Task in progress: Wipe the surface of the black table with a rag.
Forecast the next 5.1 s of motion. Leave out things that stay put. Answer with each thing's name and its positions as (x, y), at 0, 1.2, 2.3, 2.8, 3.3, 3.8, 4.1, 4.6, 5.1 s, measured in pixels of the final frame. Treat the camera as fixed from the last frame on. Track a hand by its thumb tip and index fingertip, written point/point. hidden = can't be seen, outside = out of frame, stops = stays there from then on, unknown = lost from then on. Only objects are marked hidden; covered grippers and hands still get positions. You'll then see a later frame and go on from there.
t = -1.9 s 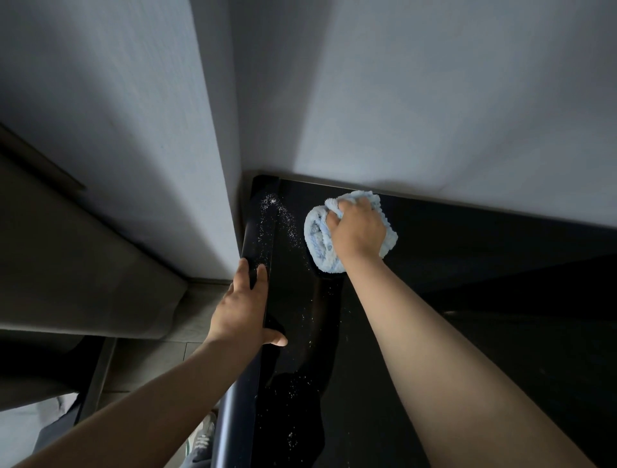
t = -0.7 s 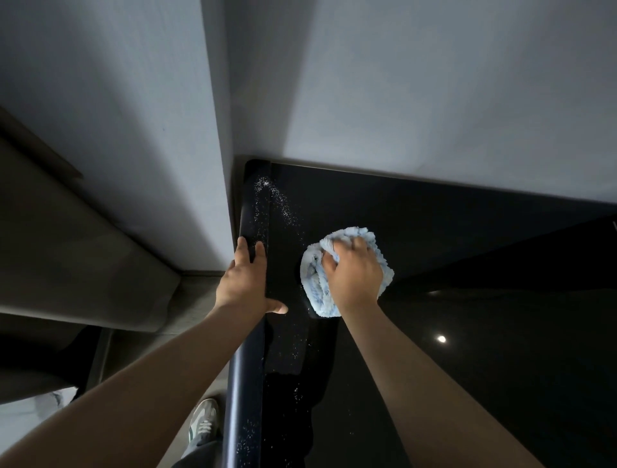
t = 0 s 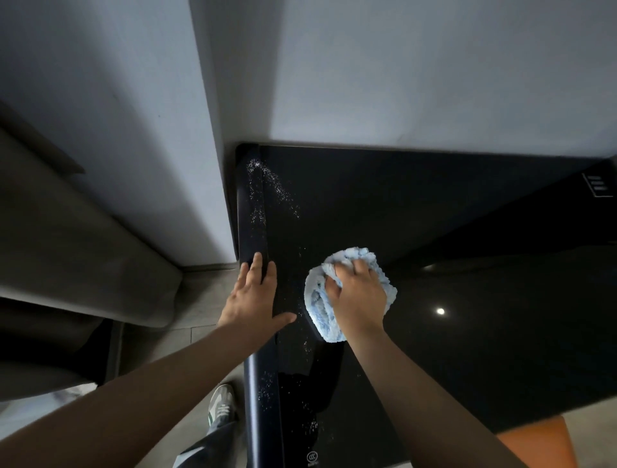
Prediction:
light blue rag: (347, 292) (359, 371) outside outside outside (335, 398) (326, 324) (316, 201) (294, 149)
left hand: (295, 308)/(272, 254) (288, 354)/(266, 284) (297, 431)/(266, 344) (297, 431)/(261, 351) (283, 453)/(262, 392) (223, 361)/(207, 318) (225, 309)/(218, 261) (261, 276)/(243, 227) (260, 280)/(246, 232)
right hand: (330, 280)/(335, 271) (340, 356)/(347, 343) (348, 456)/(358, 438) outside outside (323, 363)/(331, 351) (317, 292)/(325, 285) (305, 176)/(312, 174) (283, 121)/(293, 125)

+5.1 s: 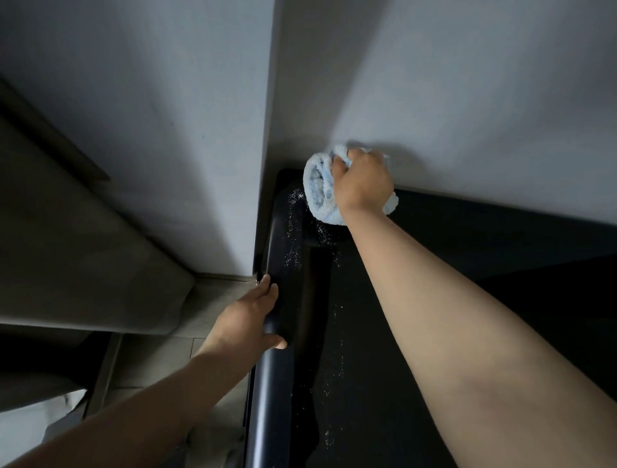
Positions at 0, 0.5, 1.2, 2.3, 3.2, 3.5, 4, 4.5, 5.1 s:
light blue rag: (347, 185) (336, 187) (336, 204) (334, 265) (334, 332) (334, 360) (334, 402) outside outside
left hand: (284, 340)/(276, 276) (285, 334)/(277, 272) (286, 334)/(277, 273) (285, 340)/(276, 277) (276, 386)/(282, 294) (275, 389)/(282, 297) (275, 385)/(282, 295) (273, 403)/(283, 324) outside/(280, 364)
right hand: (341, 153)/(350, 157) (316, 165)/(335, 161) (314, 188)/(328, 185) (311, 253)/(325, 251) (312, 316)/(326, 311) (310, 346)/(329, 336) (311, 388)/(327, 375) (307, 454)/(322, 444) outside

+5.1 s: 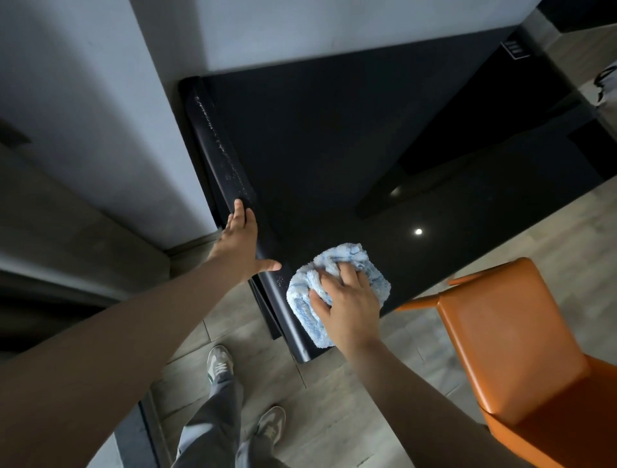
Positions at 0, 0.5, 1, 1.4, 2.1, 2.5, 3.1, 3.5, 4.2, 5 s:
light blue rag: (336, 293) (351, 327) (368, 365) (401, 384) (272, 253) (201, 156) (195, 90) (199, 99) (205, 115) (219, 158)
left hand: (282, 266)/(249, 204) (281, 267)/(248, 205) (281, 264)/(251, 215) (271, 308)/(256, 282) (137, 257)/(133, 237) (106, 196)/(98, 181) (129, 161)/(118, 152) (132, 162)/(127, 162) (122, 156)/(118, 160) (130, 184)/(125, 175)
right hand: (315, 291)/(322, 280) (329, 325)/(337, 312) (349, 362)/(355, 344) (388, 360)/(390, 338) (245, 233)/(255, 225) (178, 138)/(192, 101) (191, 99)/(171, 78) (178, 113)/(175, 62) (183, 130)/(182, 93) (200, 180)/(197, 138)

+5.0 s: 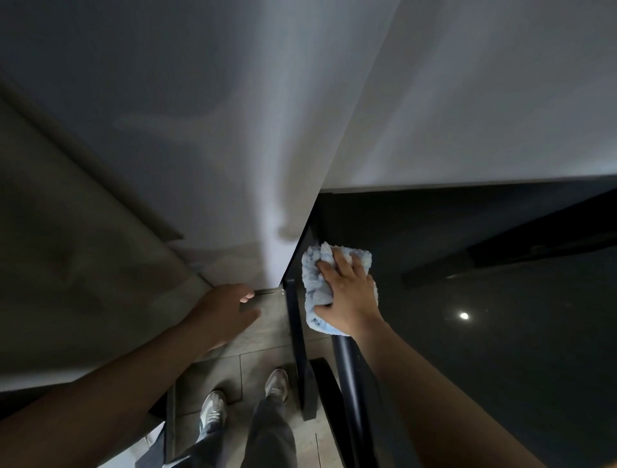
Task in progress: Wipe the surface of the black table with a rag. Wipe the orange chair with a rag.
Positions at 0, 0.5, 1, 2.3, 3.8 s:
light blue rag: (337, 288) (342, 329) (353, 388) outside hidden
left hand: (257, 307)/(252, 289) (259, 337)/(255, 317) (268, 382)/(263, 357) outside outside
right hand: (315, 306)/(321, 260) (320, 354)/(328, 306) (331, 413)/(339, 363) outside unknown

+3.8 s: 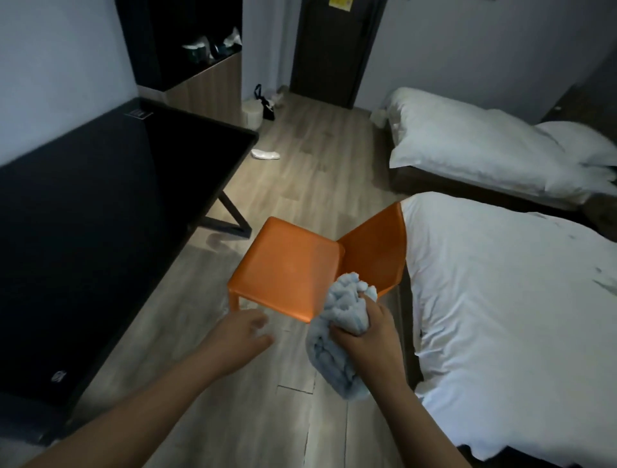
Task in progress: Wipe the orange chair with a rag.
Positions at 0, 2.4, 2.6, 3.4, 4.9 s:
light blue rag: (343, 333) (375, 222) (389, 215) (365, 234) (375, 235)
right hand: (330, 319)/(347, 296) (365, 222)/(377, 205) (376, 215)/(388, 199) (348, 239)/(358, 221) (365, 228)/(372, 216)

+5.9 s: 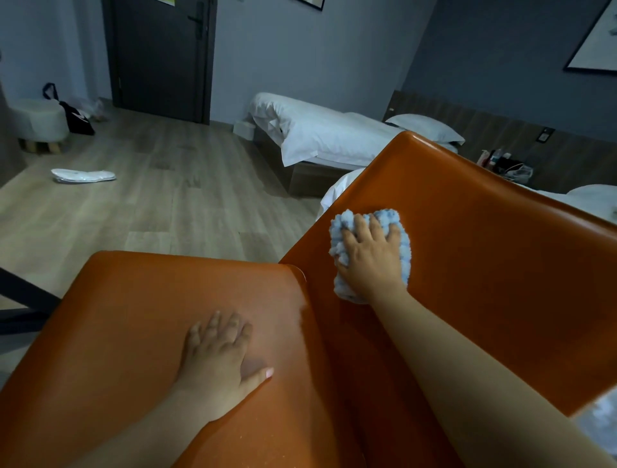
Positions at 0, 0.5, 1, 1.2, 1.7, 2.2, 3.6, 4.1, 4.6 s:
light blue rag: (370, 255) (337, 305) (355, 289) (409, 258) (510, 237) (443, 291) (496, 334) (599, 296) (534, 332)
left hand: (273, 369)/(253, 314) (270, 368)/(251, 314) (274, 367)/(249, 317) (279, 363)/(252, 314) (289, 417)/(273, 348) (279, 422)/(264, 355) unknown
right hand: (333, 253)/(344, 219) (311, 311)/(321, 282) (330, 265)/(332, 256) (375, 236)/(380, 220) (453, 224)/(485, 180) (394, 281)/(417, 243) (465, 305)/(487, 249) (522, 268)/(560, 225) (458, 312)/(497, 275)

